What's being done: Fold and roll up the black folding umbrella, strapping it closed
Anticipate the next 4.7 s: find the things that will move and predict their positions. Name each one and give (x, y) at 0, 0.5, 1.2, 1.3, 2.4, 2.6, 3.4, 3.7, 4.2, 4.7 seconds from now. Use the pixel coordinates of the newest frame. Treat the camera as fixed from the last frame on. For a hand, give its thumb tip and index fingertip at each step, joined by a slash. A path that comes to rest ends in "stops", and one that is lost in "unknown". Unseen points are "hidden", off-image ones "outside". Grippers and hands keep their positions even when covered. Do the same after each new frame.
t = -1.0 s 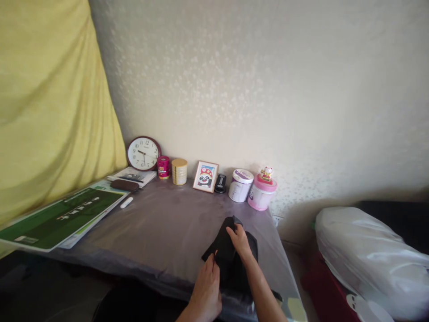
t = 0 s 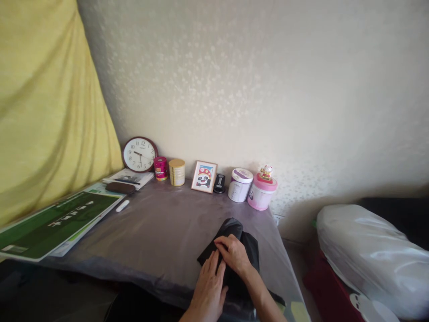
left hand: (220, 287)/(226, 258) (218, 291)/(222, 255) (217, 293)/(218, 253) (214, 296)/(218, 253) (213, 299)/(217, 254) (213, 301)/(217, 257) (219, 283)/(222, 265) (219, 286)/(225, 258) (214, 302)/(222, 256) (208, 293)/(219, 251)
right hand: (219, 242)/(213, 242) (225, 225)/(221, 226) (263, 244)/(258, 246) (261, 245)/(256, 249) (240, 224)/(238, 226) (233, 222)/(233, 222) (219, 232)/(216, 235) (217, 241)/(212, 243) (226, 225)/(221, 224) (242, 238)/(238, 231)

